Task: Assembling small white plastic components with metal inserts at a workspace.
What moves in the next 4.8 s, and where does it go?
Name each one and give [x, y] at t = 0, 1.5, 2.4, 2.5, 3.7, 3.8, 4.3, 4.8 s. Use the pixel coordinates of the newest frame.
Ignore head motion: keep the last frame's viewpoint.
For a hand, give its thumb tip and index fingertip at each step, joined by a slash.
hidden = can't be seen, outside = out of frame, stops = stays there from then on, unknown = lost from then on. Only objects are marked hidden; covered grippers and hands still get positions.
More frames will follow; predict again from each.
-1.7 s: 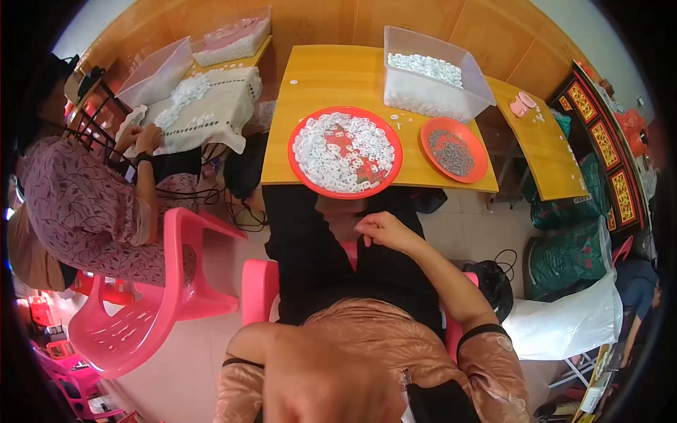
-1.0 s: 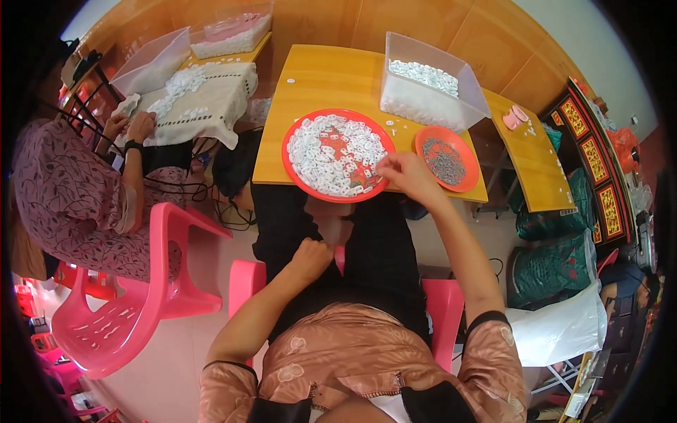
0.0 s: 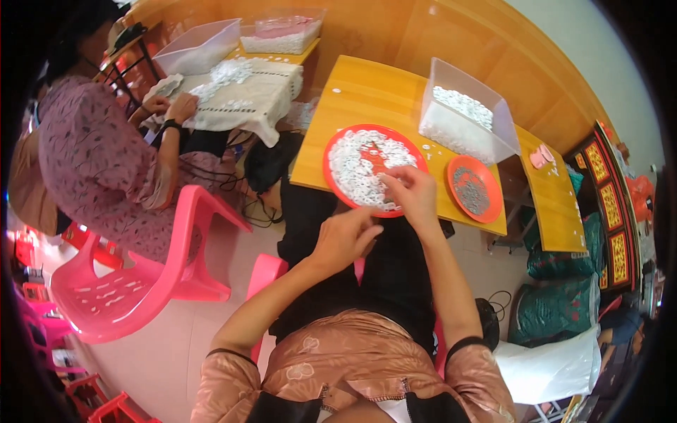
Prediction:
small white plastic slider piece: hidden [327, 174] [322, 173] [323, 173] [374, 193] [379, 196] stops
left hand: [382, 233]/[380, 221] [327, 177]/[337, 173] [318, 173]/[330, 166] [319, 172]/[331, 166] [374, 200]/[377, 188] [379, 204]/[382, 191] [383, 209]/[387, 195] [379, 205]/[382, 193]
right hand: [388, 180]/[389, 177] [411, 182]/[409, 180] [414, 182]/[412, 181] [414, 181]/[411, 181] [405, 204]/[405, 196] [405, 207]/[405, 198] [399, 213]/[402, 200] [401, 209]/[404, 193]

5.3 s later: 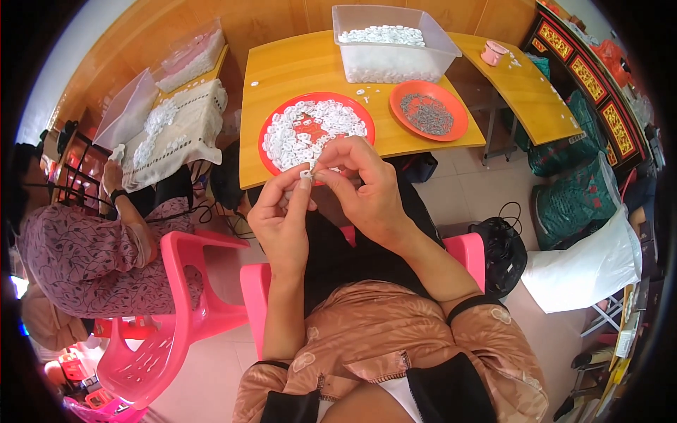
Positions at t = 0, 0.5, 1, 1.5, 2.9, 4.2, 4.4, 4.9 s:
small white plastic slider piece: [306, 176] [313, 178] [311, 176] [311, 173] [248, 168] [296, 168] [288, 170] [274, 166]
white oval plastic housing: hidden hidden hidden hidden hidden [291, 202] [294, 223] [289, 214]
left hand: [309, 180]/[307, 166] [317, 185]/[315, 170] [312, 181]/[311, 167] [312, 179]/[310, 165] [251, 173]/[250, 162] [292, 173]/[300, 163] [285, 175]/[293, 163] [272, 174]/[278, 162]
right hand: [327, 173]/[331, 160] [333, 177]/[349, 166] [335, 173]/[343, 158] [335, 174]/[335, 168] [315, 129]/[317, 129] [305, 204]/[300, 189] [301, 207]/[290, 193] [304, 206]/[296, 195]

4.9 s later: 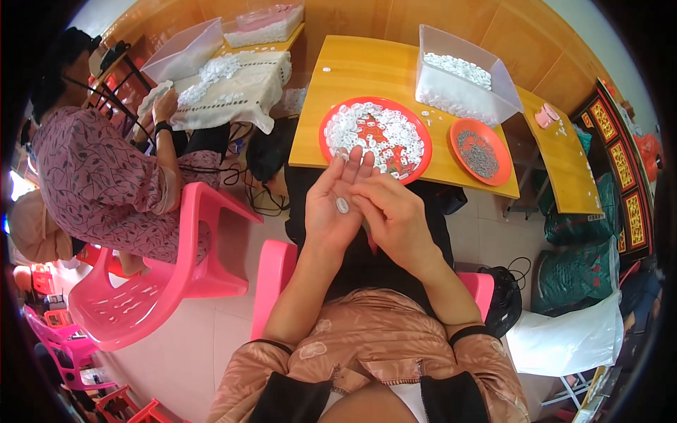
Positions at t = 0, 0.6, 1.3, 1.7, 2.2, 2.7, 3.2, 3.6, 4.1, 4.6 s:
small white plastic slider piece: [343, 154] [354, 163] [372, 174] [374, 175] [375, 175] [377, 175] [385, 176] hidden hidden hidden
white oval plastic housing: [342, 205] [346, 212] [389, 170] [390, 167] [389, 166] [388, 169] [390, 172] [382, 187] [376, 179] [374, 176]
left hand: [337, 161]/[347, 153] [348, 168]/[358, 159] [374, 178]/[375, 169] [376, 178]/[375, 168] [378, 179]/[377, 169] [378, 179]/[378, 173] [385, 182]/[381, 175] [388, 195]/[394, 172] [378, 183]/[385, 163] [366, 176]/[380, 160]
right hand: [362, 202]/[359, 189] [356, 219]/[353, 202] [403, 175]/[396, 159] [404, 174]/[398, 157] [405, 171]/[399, 156] [403, 174]/[394, 161] [404, 179]/[399, 165] [399, 187]/[414, 178] [392, 179]/[391, 182] [382, 188]/[381, 189]

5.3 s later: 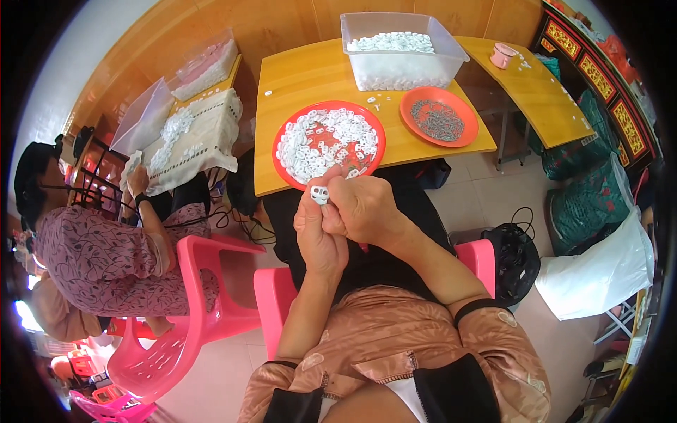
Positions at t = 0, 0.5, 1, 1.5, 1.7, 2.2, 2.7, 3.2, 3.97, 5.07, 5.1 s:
white oval plastic housing: [319, 195] [323, 196] [315, 187] [341, 76] [348, 48] hidden hidden hidden hidden hidden hidden
left hand: [303, 198]/[325, 171] [305, 196]/[331, 177] [300, 189]/[319, 169] [305, 187]/[320, 181] [436, 209]/[446, 204] [516, 344]/[502, 343] [549, 322]/[538, 318] [545, 334]/[537, 329] [536, 324]/[531, 317] [511, 298]/[511, 290] [510, 297]/[510, 288]
right hand: [327, 203]/[339, 197] [326, 204]/[334, 195] [324, 198]/[330, 188] [334, 92]/[339, 108] [351, 46]/[363, 64] [332, 238]/[349, 228] [300, 291]/[304, 281] [313, 297]/[318, 288] [319, 290]/[322, 281] [333, 270]/[335, 263] [334, 270]/[335, 262]

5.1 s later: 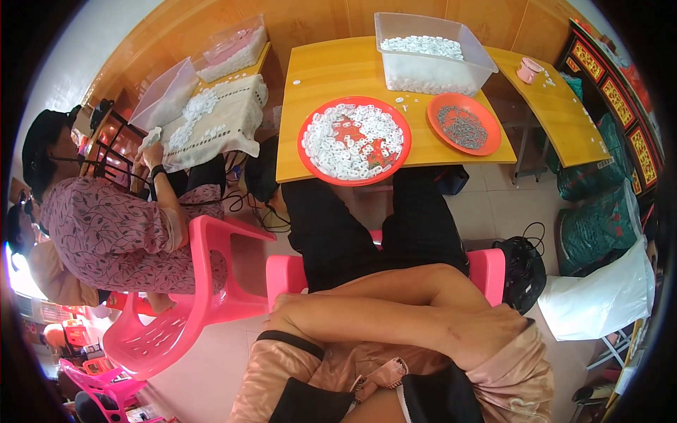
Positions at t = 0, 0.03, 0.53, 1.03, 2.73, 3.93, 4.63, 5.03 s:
left hand: [519, 309]/[520, 300] [518, 307]/[519, 298] [458, 237]/[457, 240] [376, 202]/[374, 213] [369, 198]/[370, 205] [341, 134]/[339, 131] [356, 149]/[358, 146] [356, 153]/[359, 149]
right hand: [348, 264]/[350, 257] [348, 264]/[350, 256] [363, 246]/[364, 239] [363, 164]/[359, 155] [380, 151]/[381, 150] [398, 156]/[392, 149] [403, 153]/[395, 145] [405, 150]/[398, 143]

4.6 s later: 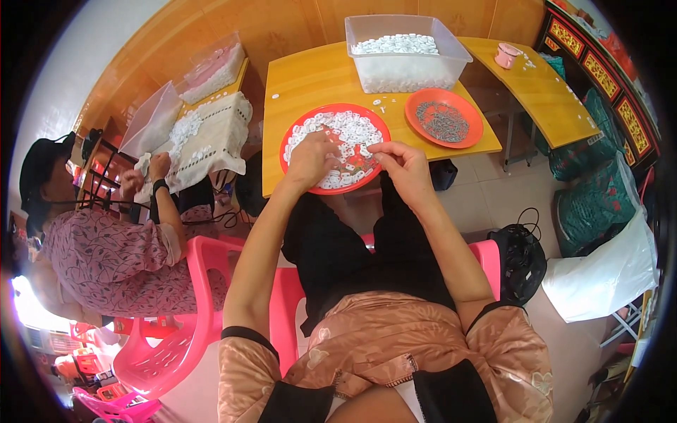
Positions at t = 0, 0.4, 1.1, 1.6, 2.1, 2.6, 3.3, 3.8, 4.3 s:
small white plastic slider piece: hidden hidden hidden hidden [341, 151] [343, 183] [333, 176] [347, 179] [340, 179]
small metal spring insert: [370, 153] [374, 149] [373, 151] [370, 153] [365, 159] [349, 182] [347, 182] [351, 180] [345, 182]
left hand: [339, 157]/[340, 154] [340, 160]/[342, 156] [347, 160]/[342, 156] [349, 154]/[343, 155] [340, 151]/[346, 151] [340, 178]/[349, 177] [327, 179]/[330, 170] [344, 184]/[341, 171] [339, 181]/[328, 169]
right hand: [383, 156]/[375, 149] [384, 153]/[377, 147] [383, 155]/[376, 149] [381, 157]/[374, 152] [375, 162]/[368, 156] [358, 183]/[352, 176] [358, 184]/[351, 176] [362, 181]/[354, 171] [360, 186]/[351, 175]

